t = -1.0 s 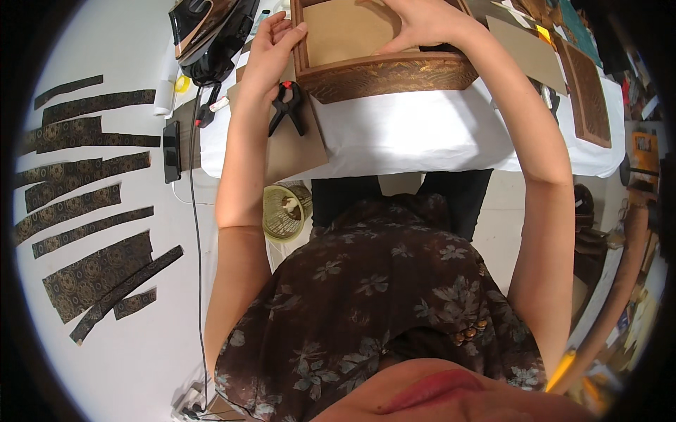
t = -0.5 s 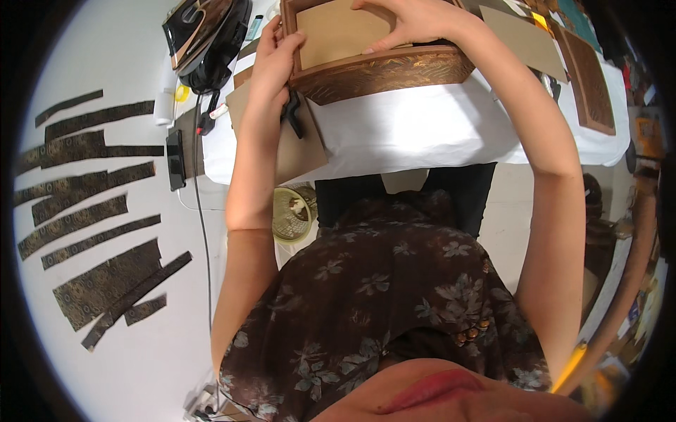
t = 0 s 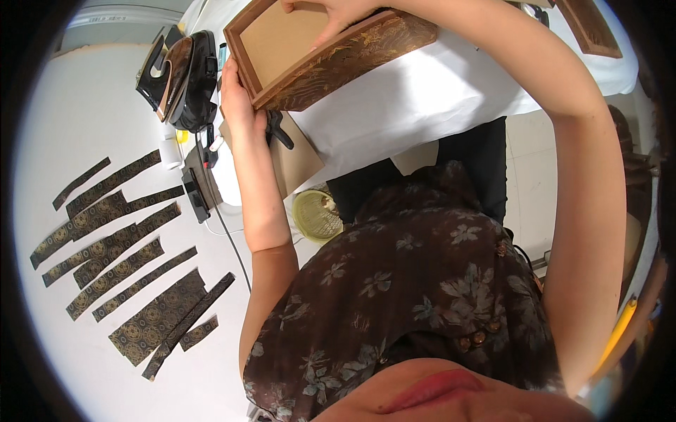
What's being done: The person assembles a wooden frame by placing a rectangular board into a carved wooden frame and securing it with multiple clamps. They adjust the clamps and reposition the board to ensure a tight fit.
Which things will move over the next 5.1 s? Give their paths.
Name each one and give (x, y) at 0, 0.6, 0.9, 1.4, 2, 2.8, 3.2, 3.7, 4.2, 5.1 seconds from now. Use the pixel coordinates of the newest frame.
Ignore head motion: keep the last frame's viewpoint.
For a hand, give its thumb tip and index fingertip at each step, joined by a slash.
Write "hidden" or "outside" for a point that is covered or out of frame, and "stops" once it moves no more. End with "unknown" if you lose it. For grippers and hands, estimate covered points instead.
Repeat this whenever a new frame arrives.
small tan rectangular board: (281, 40) (285, 38) (242, 86) (238, 158) (242, 148) stops
black spring clamp with red tips: (276, 127) (276, 127) (276, 127) (269, 113) (270, 145) (239, 25) (233, 33) (218, 53) stops
black spring clamp with red tips and label: (208, 151) (208, 151) (208, 151) (208, 151) (208, 151) (208, 145) (209, 140) (213, 141) (225, 138) (235, 84)
left hand: (226, 63)/(241, 53) (211, 91)/(213, 80) (166, 154)/(177, 117) (233, 177)/(226, 181) (259, 158)/(255, 141) (214, 147)/(201, 153) (208, 146)/(203, 146) (224, 148)/(208, 137) (253, 127)/(207, 120) (251, 163)/(223, 170)
right hand: (323, 50)/(293, 8) (318, 41)/outside (271, 92)/(208, 27) (289, 148)/(262, 148) (264, 164)/(203, 148) (179, 27)/(194, 32) (170, 39)/(188, 40) (194, 76)/(194, 69) (177, 137)/(171, 103) (166, 79)/(183, 84)

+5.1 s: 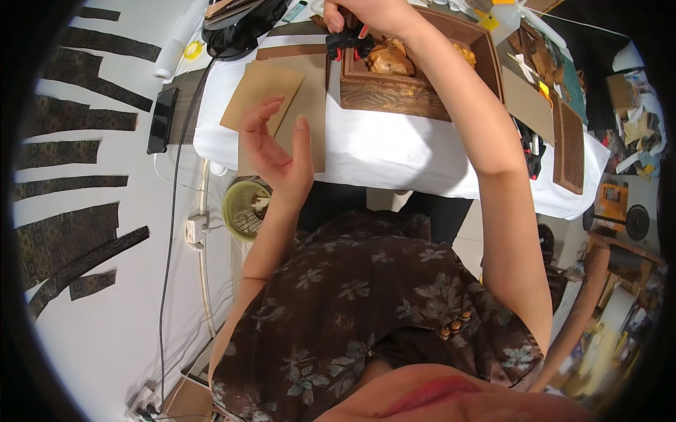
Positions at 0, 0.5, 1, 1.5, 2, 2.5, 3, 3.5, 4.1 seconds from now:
black spring clamp with white-labeled handle: hidden (547, 150) (529, 156) (496, 126) (456, 112) (453, 6) (433, 86) (431, 40) outside
left hand: (302, 119)/(276, 104) (338, 125)/(332, 116) (471, 160)/(473, 148) (473, 136)/(477, 115) (404, 123)/(431, 97) (361, 130)/(395, 126) (408, 116)/(405, 66) (403, 112)/(375, 60) (350, 129)/(331, 95)
right hand: outside/(309, 0) (469, 58)/(477, 50) (530, 153)/(532, 145) (540, 140)/(524, 69) (508, 137)/(471, 46) (482, 20)/outside (480, 102)/(469, 38) (460, 39)/outside outside

